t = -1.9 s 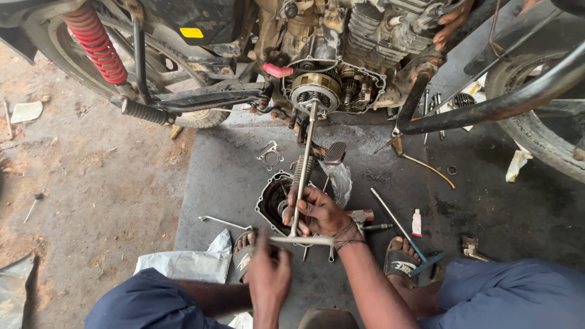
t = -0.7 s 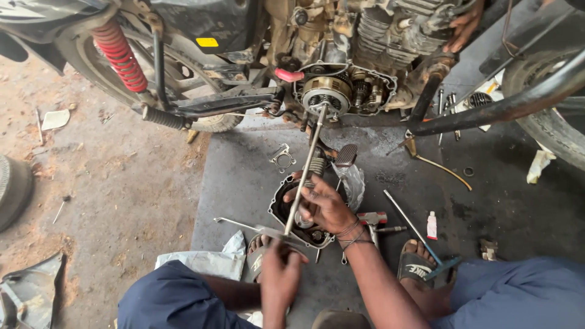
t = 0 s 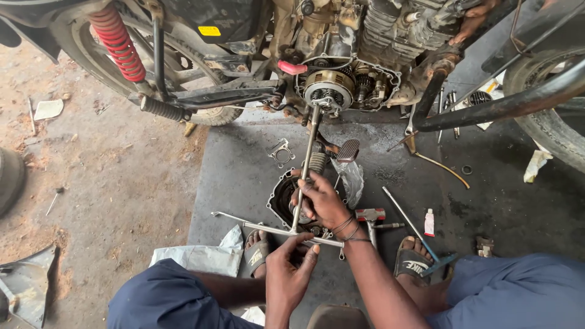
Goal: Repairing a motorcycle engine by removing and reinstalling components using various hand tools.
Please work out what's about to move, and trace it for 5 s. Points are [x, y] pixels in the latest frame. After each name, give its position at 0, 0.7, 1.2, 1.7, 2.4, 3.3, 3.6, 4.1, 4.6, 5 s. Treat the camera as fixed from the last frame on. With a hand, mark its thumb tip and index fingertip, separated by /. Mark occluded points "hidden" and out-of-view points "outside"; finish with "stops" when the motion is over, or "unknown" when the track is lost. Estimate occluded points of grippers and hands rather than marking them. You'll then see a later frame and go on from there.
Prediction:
silver T-handle socket wrench: [304, 174] [302, 175] [300, 171] [290, 174] [297, 171] [298, 171] [294, 170] [291, 169] [299, 171] [296, 172]
left hand: [317, 248]/[312, 237] [292, 243]/[275, 226] [271, 235]/[285, 218] [285, 249]/[281, 219] [277, 250]/[276, 232] [286, 246]/[279, 232] [296, 248]/[278, 218] [295, 246]/[279, 214] [303, 252]/[306, 238] [306, 249]/[303, 231]
right hand: [301, 182]/[291, 175] [300, 183]/[291, 175] [298, 190]/[289, 185] [293, 195]/[284, 174] [297, 190]/[293, 162] [299, 186]/[293, 158] [297, 187]/[294, 155] [299, 185]/[299, 153] stops

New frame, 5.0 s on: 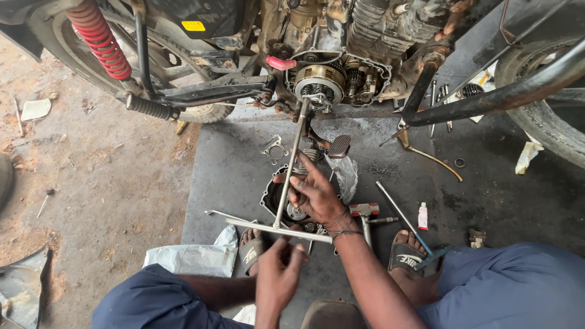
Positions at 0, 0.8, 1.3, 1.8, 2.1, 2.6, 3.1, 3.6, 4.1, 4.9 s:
silver T-handle socket wrench: [290, 168] [304, 169] [308, 170] [309, 171] [309, 171] [299, 171] stops
left hand: [301, 246]/[297, 227] [300, 240]/[293, 226] [283, 235]/[273, 224] [293, 230]/[292, 222] [308, 230]/[302, 216] [264, 225]/[252, 212] [293, 239]/[298, 235] [273, 234]/[306, 239] [264, 243]/[251, 221] [303, 256]/[304, 235]
right hand: [293, 180]/[292, 149] [304, 176]/[298, 160] [310, 173]/[302, 159] [312, 172]/[301, 163] [312, 173]/[299, 166] [300, 198]/[288, 200] [303, 193]/[294, 193] [301, 187]/[292, 187] [295, 186]/[290, 187] [298, 187]/[292, 173]

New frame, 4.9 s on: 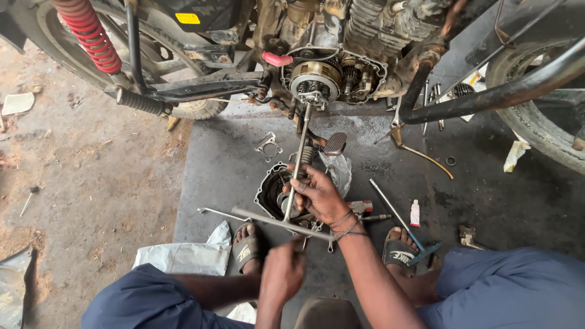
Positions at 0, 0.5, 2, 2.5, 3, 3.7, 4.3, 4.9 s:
silver T-handle socket wrench: [297, 166] [296, 167] [296, 166] [294, 166] [288, 169] [297, 177] stops
left hand: [300, 251]/[301, 230] [311, 254]/[313, 233] [278, 232]/[274, 225] [298, 113]/[287, 85] [308, 103]/[306, 93] [301, 101]/[303, 95] stops
right hand: [295, 182]/[289, 168] [293, 182]/[290, 161] [290, 178]/[293, 156] [286, 178]/[291, 155] [284, 176]/[278, 173] [295, 178]/[288, 178] [297, 185]/[294, 184] [298, 207]/[285, 185]

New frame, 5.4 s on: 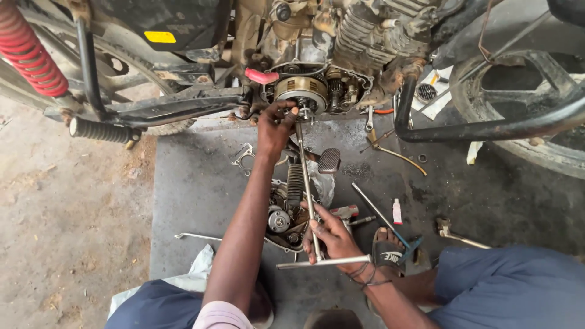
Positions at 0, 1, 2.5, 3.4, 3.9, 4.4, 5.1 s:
silver T-handle socket wrench: [309, 196] [308, 193] [299, 199] [325, 212] [334, 233] [335, 237] [335, 239]
silver clutch lifter plate: [302, 114] [304, 113] [297, 117] [251, 144] [273, 218] hidden hidden
left hand: [298, 110]/[296, 104] [299, 109]/[297, 105] [289, 113]/[289, 110] [242, 133]/[246, 130] [264, 214]/[268, 208] [308, 200]/[309, 193] [296, 196]/[301, 192]
right hand: [312, 222]/[301, 204] [309, 219]/[305, 220] [302, 225]/[298, 224] [333, 247]/[330, 245] [336, 257]/[337, 257] stops

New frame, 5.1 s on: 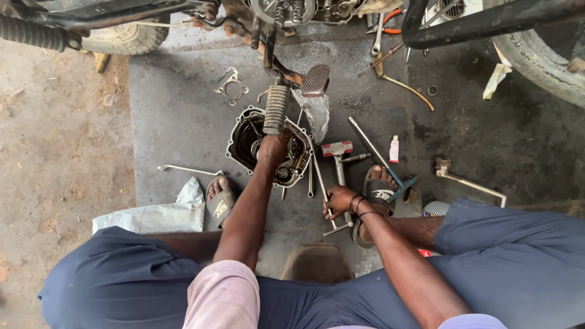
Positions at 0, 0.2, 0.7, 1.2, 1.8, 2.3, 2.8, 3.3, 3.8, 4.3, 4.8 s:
clutch coil spring: hidden hidden hidden hidden [252, 25] [262, 21] [274, 101] [281, 151] hidden hidden hidden
clutch coil spring: hidden hidden hidden hidden outside [298, 15] [295, 160] [303, 156] hidden hidden hidden
left hand: [282, 140]/[287, 136] [270, 142]/[268, 139] [236, 53]/[232, 48] outside [251, 31]/[249, 34] [269, 15]/[260, 21] [223, 123]/[224, 121] [281, 147]/[275, 150] [177, 56]/[179, 58] [245, 69]/[224, 23] [268, 136]/[267, 61]
right hand: [323, 206]/[325, 206] [322, 206]/[324, 207] [315, 174]/[322, 175] [321, 126]/[322, 128] [289, 8]/[289, 21] [299, 27]/[300, 41] [296, 154]/[300, 162] [304, 150]/[303, 153] [330, 99]/[327, 100] [341, 85]/[339, 87] [316, 182]/[328, 179]

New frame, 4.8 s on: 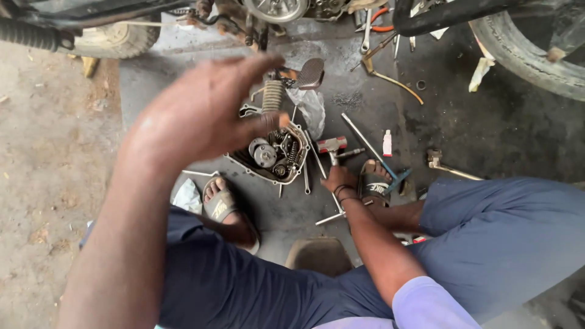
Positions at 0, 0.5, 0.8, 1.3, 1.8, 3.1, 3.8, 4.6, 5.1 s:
blue T-handle socket wrench: [371, 149] [371, 149] [371, 149] [371, 149] [381, 144] hidden outside outside outside
left hand: [284, 122]/[281, 57] [297, 127]/[299, 62] [314, 128]/[315, 64] [354, 119]/[356, 60] [351, 132]/[357, 70] [394, 29]/[391, 3] [400, 17]/outside outside outside
right hand: [319, 180]/[330, 177] [317, 185]/[322, 184] [312, 193]/[323, 188] [307, 200]/[315, 197] [384, 147]/[374, 150] unknown

